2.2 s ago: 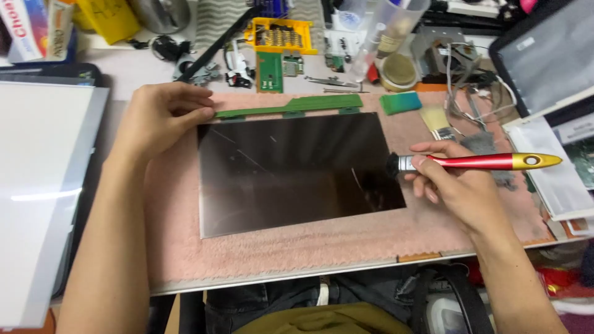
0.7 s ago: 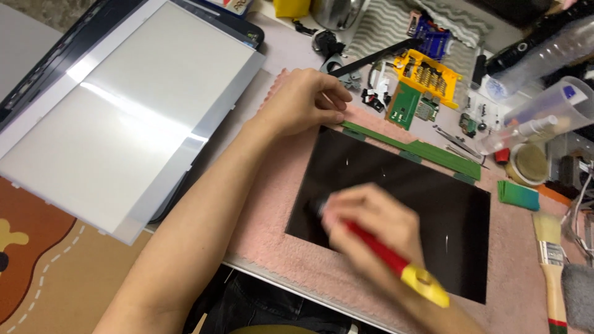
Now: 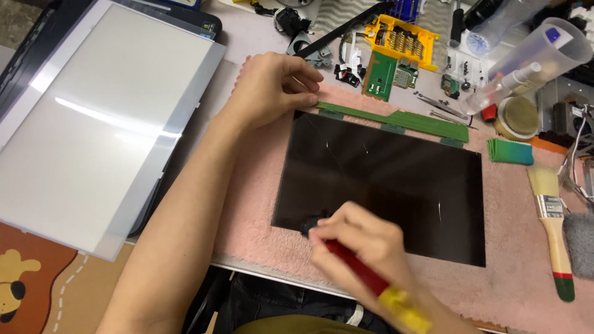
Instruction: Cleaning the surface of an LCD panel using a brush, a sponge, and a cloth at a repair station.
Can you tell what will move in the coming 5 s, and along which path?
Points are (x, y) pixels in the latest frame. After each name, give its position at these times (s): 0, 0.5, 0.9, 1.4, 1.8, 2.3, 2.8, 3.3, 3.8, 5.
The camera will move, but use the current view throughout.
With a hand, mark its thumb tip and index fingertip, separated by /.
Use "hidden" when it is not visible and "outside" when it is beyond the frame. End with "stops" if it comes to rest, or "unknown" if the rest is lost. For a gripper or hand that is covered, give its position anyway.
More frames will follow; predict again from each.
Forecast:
red and gold handled brush: (364, 273) (362, 189) (415, 224) (389, 236) (427, 172) (421, 281) (425, 203) (478, 190) (467, 310) (519, 227)
right hand: (310, 240)/(314, 239) (329, 160)/(331, 159) (359, 205)/(358, 211) (349, 203)/(347, 204) (387, 148)/(389, 151) (375, 249)/(371, 248) (398, 174)/(397, 176) (444, 160)/(444, 161) (422, 268)/(422, 266) (469, 191)/(473, 197)

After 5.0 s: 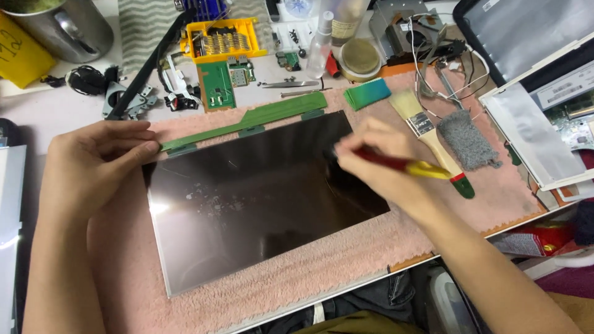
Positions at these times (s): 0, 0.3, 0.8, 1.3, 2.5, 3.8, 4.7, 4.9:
red and gold handled brush: (390, 161) (431, 203) (424, 202) (349, 179) (520, 171) (392, 148) (392, 143) (388, 141)
grey fluffy cloth: (467, 140) (467, 140) (467, 140) (467, 140) (467, 140) (468, 128) (466, 134) (466, 134)
left hand: (157, 150)/(149, 129) (153, 149)/(148, 128) (157, 150)/(150, 129) (154, 149)/(145, 129) (153, 149)/(145, 128) (150, 148)/(137, 122) (163, 148)/(154, 127) (160, 145)/(154, 126)
right hand: (336, 152)/(341, 155) (371, 207)/(373, 211) (366, 189)/(365, 194) (283, 201)/(277, 193) (437, 178)/(432, 177) (450, 135)/(454, 128) (393, 154)/(389, 131) (380, 146)/(381, 127)

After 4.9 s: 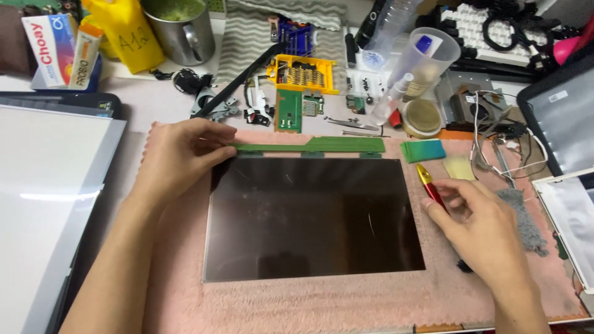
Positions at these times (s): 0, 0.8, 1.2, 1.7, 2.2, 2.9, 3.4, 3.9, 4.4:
red and gold handled brush: (437, 202) (446, 212) stops
grey fluffy cloth: (523, 219) (517, 213) (513, 215) (537, 218) (376, 188) (344, 179) (429, 175) (466, 189) (466, 189)
round olive-brown sponge: (422, 115) (422, 115) (422, 115) (422, 115) (422, 115) (422, 115) (422, 115) (426, 114) (360, 154)
left hand: (234, 152)/(234, 135) (236, 151)/(238, 139) (226, 151)/(229, 133) (241, 150)/(243, 140) (226, 135)/(229, 127) (223, 132)/(227, 128) (234, 144)/(236, 133) (226, 150)/(226, 145) (216, 148)/(216, 148)
right hand: (430, 205)/(433, 187) (496, 221)/(503, 208) (494, 222)/(514, 209) (557, 221)/(530, 194) (364, 191)/(363, 168) (334, 181)/(327, 161) (415, 174)/(410, 153) (410, 121)/(426, 103) (349, 168)/(344, 141)

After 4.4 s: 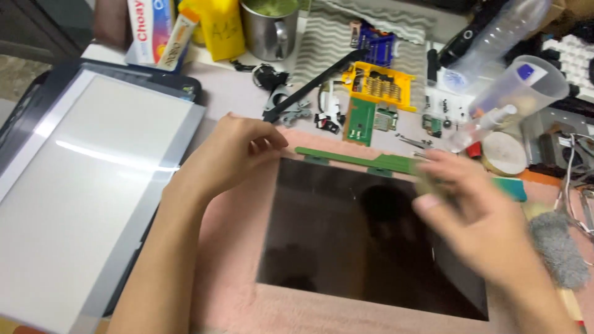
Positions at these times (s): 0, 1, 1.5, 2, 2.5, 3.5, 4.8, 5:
round olive-brown sponge: (436, 188) (283, 179) (287, 180) (282, 202) (286, 199) (285, 228) (305, 185) (305, 186)
left hand: (285, 154)/(283, 153) (282, 153)/(281, 148) (277, 156)/(277, 140) (283, 158)/(268, 148) (282, 158)/(266, 151) (282, 158)/(264, 155) (291, 160)/(281, 162) (288, 159)/(284, 162)
right hand: (424, 201)/(424, 172) (274, 197)/(271, 169) (279, 197)/(273, 171) (276, 222)/(263, 202) (281, 217)/(269, 194) (284, 254)/(269, 229) (300, 201)/(290, 177) (294, 206)/(284, 186)

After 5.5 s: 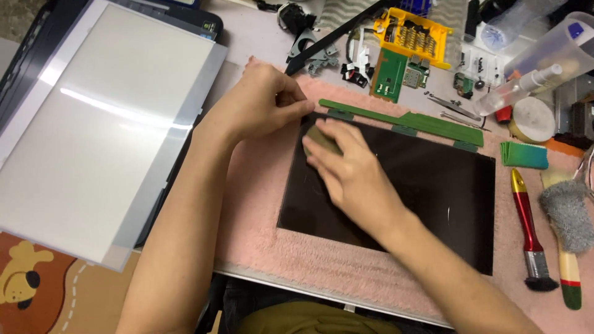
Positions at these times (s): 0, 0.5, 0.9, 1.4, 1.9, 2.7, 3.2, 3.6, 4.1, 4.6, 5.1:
round olive-brown sponge: (323, 140) (310, 128) (311, 169) (292, 205) (336, 144) (345, 134) (341, 139) (322, 174) (318, 186) (344, 219) (363, 204)
left hand: (314, 107)/(303, 114) (307, 63)/(302, 110) (305, 65)/(310, 109) (305, 113)/(303, 112) (317, 112)/(308, 113) (319, 114)/(315, 116) (311, 124)/(312, 111) stops
right hand: (310, 161)/(301, 140) (300, 144)/(292, 130) (301, 184)/(296, 161) (280, 229)/(276, 209) (321, 157)/(323, 136) (322, 157)/(324, 133) (324, 156)/(326, 134) (309, 197)/(305, 173) (311, 211)/(298, 182) (335, 246)/(325, 228) (353, 234)/(341, 214)

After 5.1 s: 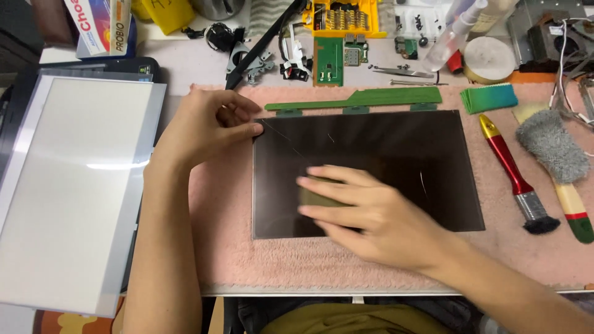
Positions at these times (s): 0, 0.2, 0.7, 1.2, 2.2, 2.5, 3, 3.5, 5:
round olive-brown sponge: (320, 193) (272, 192) (381, 188) (266, 170) (263, 143) (321, 144) (314, 142) (307, 133) (390, 178)
left hand: (261, 131)/(258, 116) (262, 128)/(261, 112) (260, 130)/(258, 115) (258, 121)/(258, 112) (254, 114)/(255, 107) (254, 113)/(256, 107) (249, 103)/(253, 102) (250, 100)/(252, 93) (335, 144)/(341, 129)
right hand: (319, 225)/(300, 209) (273, 221)/(251, 211) (377, 213)/(357, 202) (263, 197)/(245, 182) (256, 162)/(242, 153) (321, 163)/(303, 153) (311, 160)/(296, 147) (299, 152)/(288, 140) (381, 198)/(368, 176)

